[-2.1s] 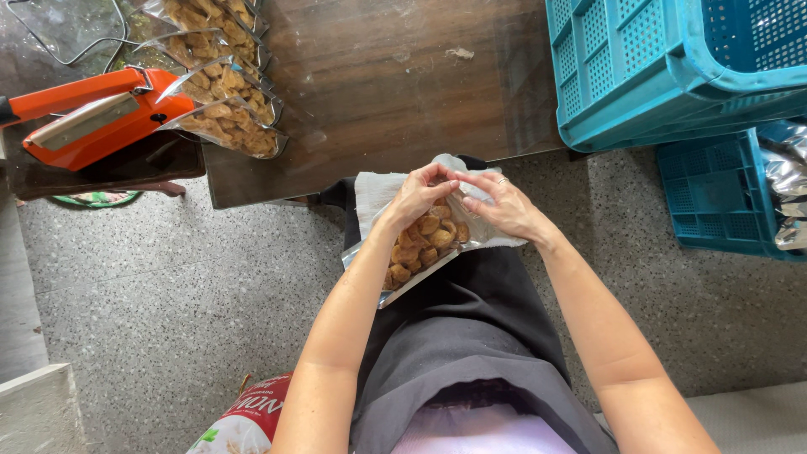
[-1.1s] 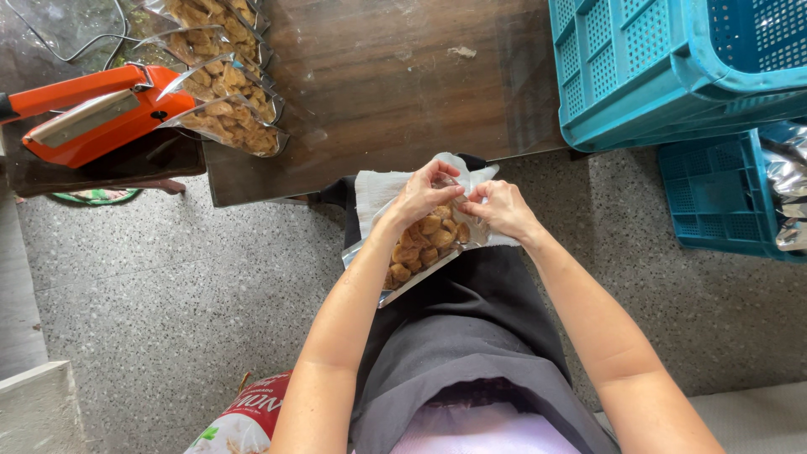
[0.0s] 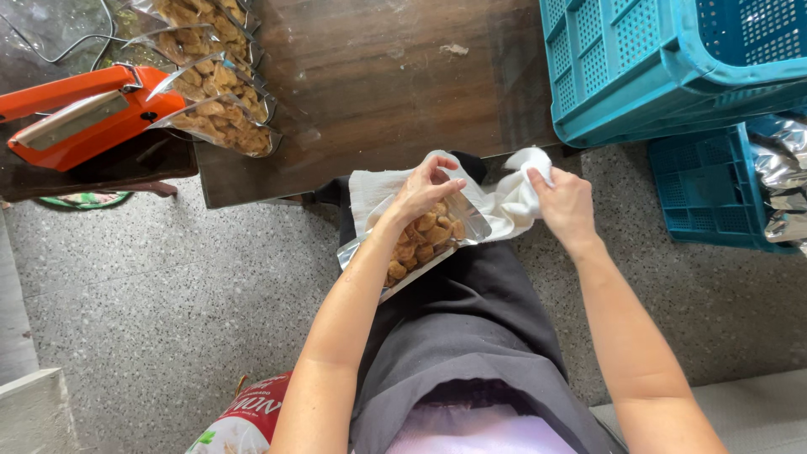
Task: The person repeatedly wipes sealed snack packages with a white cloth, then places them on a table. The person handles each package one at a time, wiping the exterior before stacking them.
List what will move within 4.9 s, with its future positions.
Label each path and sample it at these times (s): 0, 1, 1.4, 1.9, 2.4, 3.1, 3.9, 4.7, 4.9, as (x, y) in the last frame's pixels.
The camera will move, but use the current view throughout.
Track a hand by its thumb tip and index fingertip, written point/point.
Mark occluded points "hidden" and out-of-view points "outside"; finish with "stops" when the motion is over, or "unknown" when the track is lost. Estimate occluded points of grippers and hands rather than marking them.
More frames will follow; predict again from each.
clear and foil snack pouch: (419, 238) (421, 246) (421, 249) (414, 252) (412, 239) (407, 231) (357, 137) outside outside
white cloth: (502, 202) (467, 188) (468, 188) (455, 185) (458, 183) (466, 194) (437, 208) (446, 205) (446, 205)
left hand: (460, 186)/(453, 170) (456, 200)/(449, 196) (457, 209)/(455, 183) (437, 198)/(432, 179) (441, 181)/(438, 180) (438, 169)/(435, 170) (325, 81)/(334, 72) outside outside
right hand: (523, 181)/(532, 187) (471, 198)/(468, 199) (456, 218)/(467, 200) (446, 208)/(459, 197) (450, 195)/(458, 189) (462, 217)/(462, 210) (456, 210)/(454, 180) outside outside

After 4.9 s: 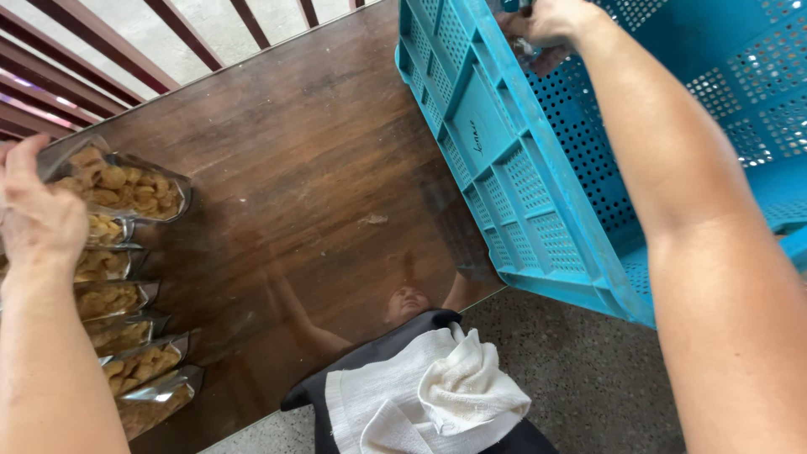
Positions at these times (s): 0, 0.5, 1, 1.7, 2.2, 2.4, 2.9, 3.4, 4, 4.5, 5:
clear and foil snack pouch: (116, 183) (133, 349) stops
clear and foil snack pouch: (525, 40) (540, 87) outside outside outside outside outside outside outside outside outside
white cloth: (429, 395) (429, 395) (429, 395) (492, 373) (429, 424) (436, 376) (491, 418) (458, 360) (428, 421) (432, 422) (488, 417)
left hand: (51, 197)/(40, 143) (225, 248)/(189, 198) outside outside outside outside outside outside outside outside outside
right hand: (508, 15)/(515, 22) (575, 84)/(583, 63) unknown

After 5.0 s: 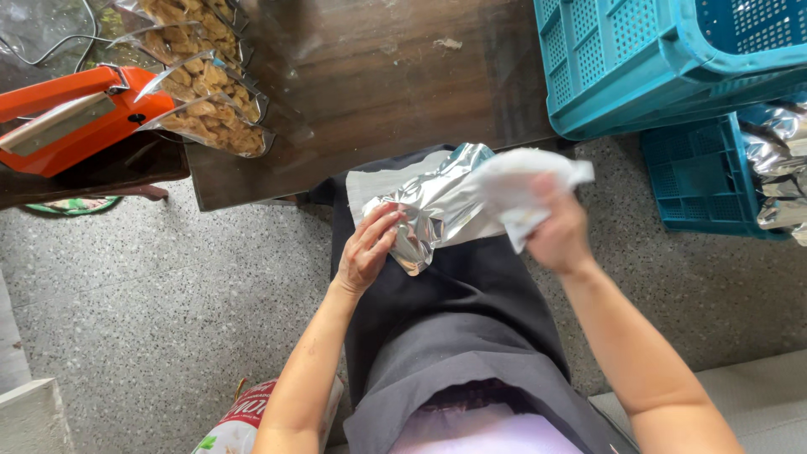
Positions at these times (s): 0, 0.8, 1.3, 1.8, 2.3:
clear and foil snack pouch: (429, 211) (425, 211) (422, 226) (428, 218) (429, 219)
white cloth: (514, 189) (505, 173) (489, 189) (483, 179) (498, 218)
left hand: (390, 235)/(393, 230) (392, 234)/(392, 233) (446, 160)/(458, 148) (438, 159)/(437, 154) (441, 168)/(437, 166)
right hand: (532, 192)/(496, 182) (535, 136)/(515, 145) (478, 208)/(472, 202) (450, 153)/(453, 162) (488, 223)/(489, 230)

